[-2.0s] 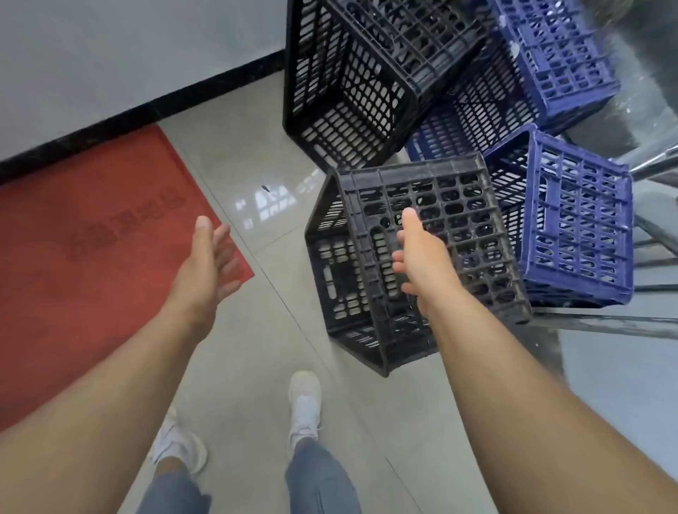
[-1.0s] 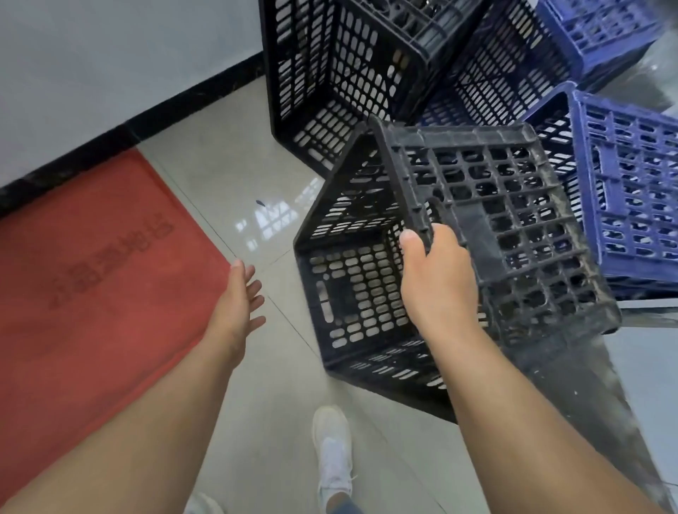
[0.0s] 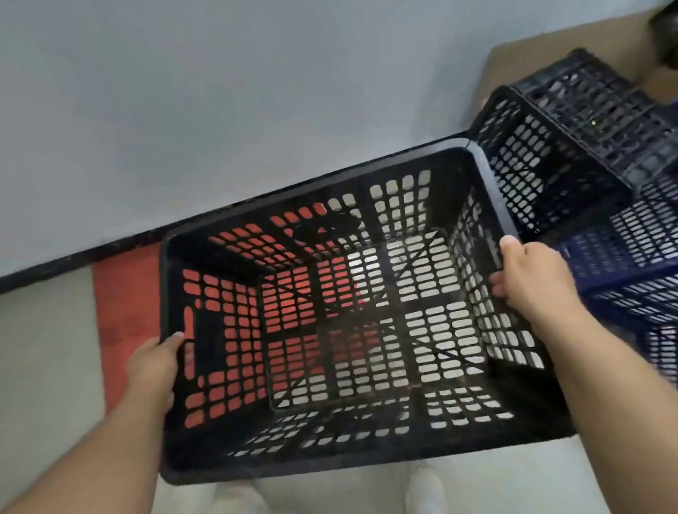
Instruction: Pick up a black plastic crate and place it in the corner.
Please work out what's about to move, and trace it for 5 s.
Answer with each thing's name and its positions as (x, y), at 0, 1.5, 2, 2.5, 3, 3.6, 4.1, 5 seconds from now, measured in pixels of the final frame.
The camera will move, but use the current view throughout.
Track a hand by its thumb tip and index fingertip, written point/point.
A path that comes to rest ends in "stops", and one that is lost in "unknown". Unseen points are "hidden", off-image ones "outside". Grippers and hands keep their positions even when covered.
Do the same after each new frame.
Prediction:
black plastic crate: (350, 323) outside outside outside outside outside outside outside
left hand: (183, 333)/(187, 339) outside outside outside outside outside outside outside
right hand: (504, 233)/(495, 263) outside outside outside outside outside outside (32, 337)/(59, 313)

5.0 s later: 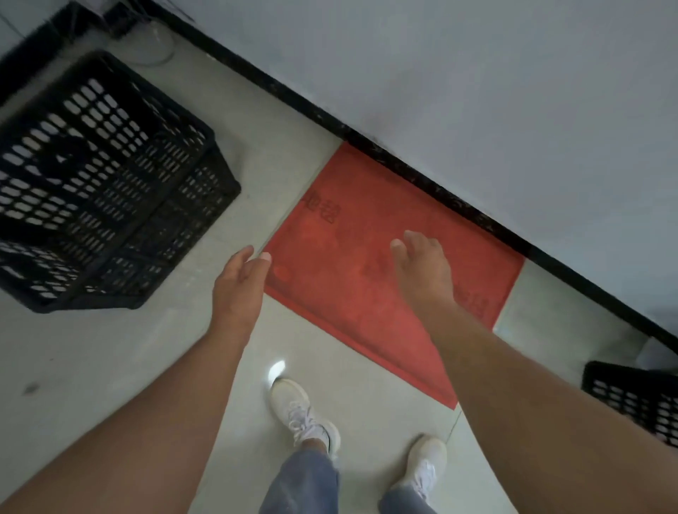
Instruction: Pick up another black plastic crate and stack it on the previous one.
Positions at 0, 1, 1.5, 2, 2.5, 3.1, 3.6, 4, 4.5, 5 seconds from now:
black plastic crate: (636, 403) (636, 403) (636, 403) (636, 403) outside outside outside outside outside (538, 314)
left hand: (265, 253)/(254, 243) (649, 419)/(621, 392) outside outside outside outside/(655, 384) (615, 366)/(584, 366) (570, 377)/(567, 391) (518, 302)/(504, 311) (424, 221)/(416, 232)
right hand: (398, 238)/(406, 228) outside outside outside outside outside outside outside outside outside/(669, 363)

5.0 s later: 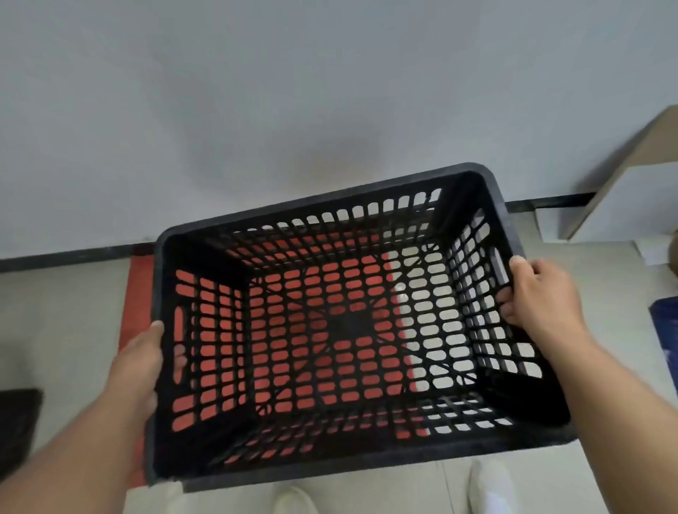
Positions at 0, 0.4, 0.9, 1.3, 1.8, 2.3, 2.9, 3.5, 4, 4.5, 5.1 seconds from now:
black plastic crate: (344, 329) (279, 336) (275, 341) (279, 344) (278, 343) (235, 362) (50, 481) outside outside outside outside
left hand: (159, 321)/(177, 331) (112, 347)/(130, 353) (123, 364)/(143, 368) (125, 362)/(140, 361) (127, 360)/(141, 360) (34, 435)/(53, 427) outside unknown
right hand: (510, 255)/(502, 277) (405, 290)/(396, 296) (392, 308)/(381, 317) (398, 314)/(393, 318) (396, 312)/(390, 317) (357, 293)/(349, 304) (156, 278)/(163, 304) outside outside outside outside

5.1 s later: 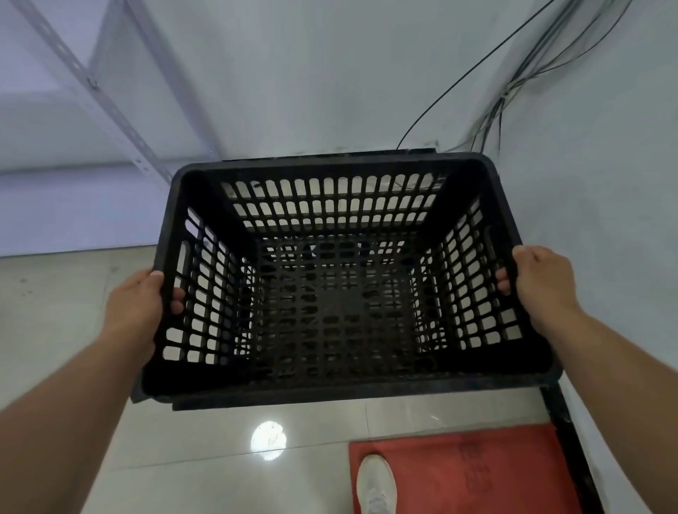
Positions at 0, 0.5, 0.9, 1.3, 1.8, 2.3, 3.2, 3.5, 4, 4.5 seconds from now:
black plastic crate: (344, 284) (343, 271) (347, 271) (341, 267) (343, 268) (343, 274) (344, 265) (343, 264) (341, 266) (330, 270)
left hand: (159, 271)/(179, 273) (166, 253)/(181, 255) (168, 257)/(186, 259) (170, 258)/(184, 259) (166, 256)/(182, 258) (158, 260)/(176, 260) (164, 259)/(184, 262) (164, 259)/(184, 261) (165, 261)/(182, 259) (206, 277)/(203, 248)
right hand: (518, 246)/(499, 254) (515, 235)/(498, 242) (518, 238)/(501, 244) (517, 238)/(500, 244) (515, 243)/(498, 250) (514, 244)/(497, 251) (514, 238)/(496, 246) (515, 236)/(497, 248) (515, 235)/(501, 250) (508, 273)/(514, 260)

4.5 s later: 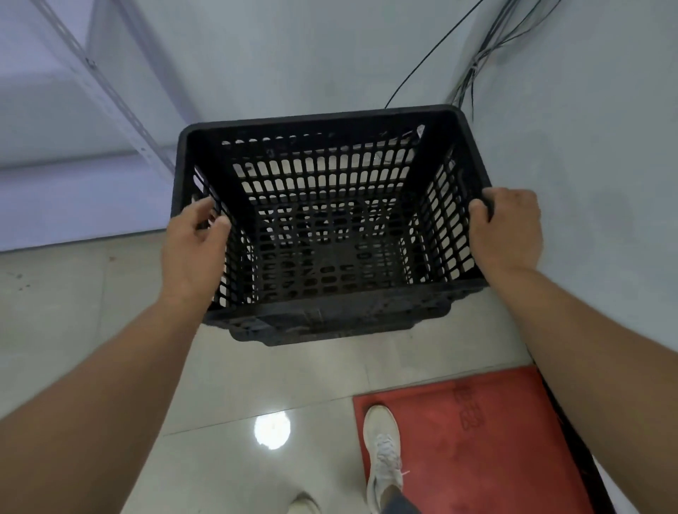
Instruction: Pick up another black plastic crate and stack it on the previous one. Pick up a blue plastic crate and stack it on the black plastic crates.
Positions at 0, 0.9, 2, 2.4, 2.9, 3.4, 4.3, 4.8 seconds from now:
left hand: (224, 214)/(217, 192) outside unknown
right hand: (480, 198)/(485, 191) outside unknown

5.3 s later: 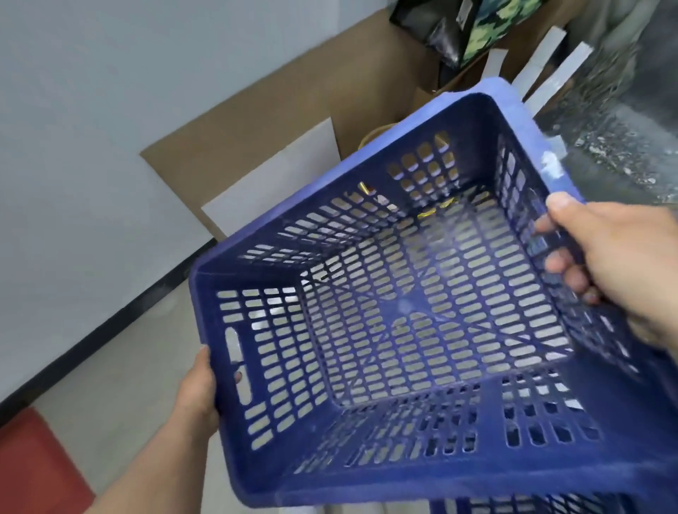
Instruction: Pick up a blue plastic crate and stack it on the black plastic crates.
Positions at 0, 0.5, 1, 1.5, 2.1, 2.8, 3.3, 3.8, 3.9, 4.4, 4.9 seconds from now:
blue plastic crate: (413, 307) (312, 346) outside outside outside outside outside hidden hidden hidden hidden
left hand: (211, 342)/(235, 354) (53, 417)/(94, 426) outside outside outside outside outside unknown
right hand: (551, 187)/(533, 229) (434, 222)/(427, 257) (210, 397)/(219, 410) outside outside outside outside unknown

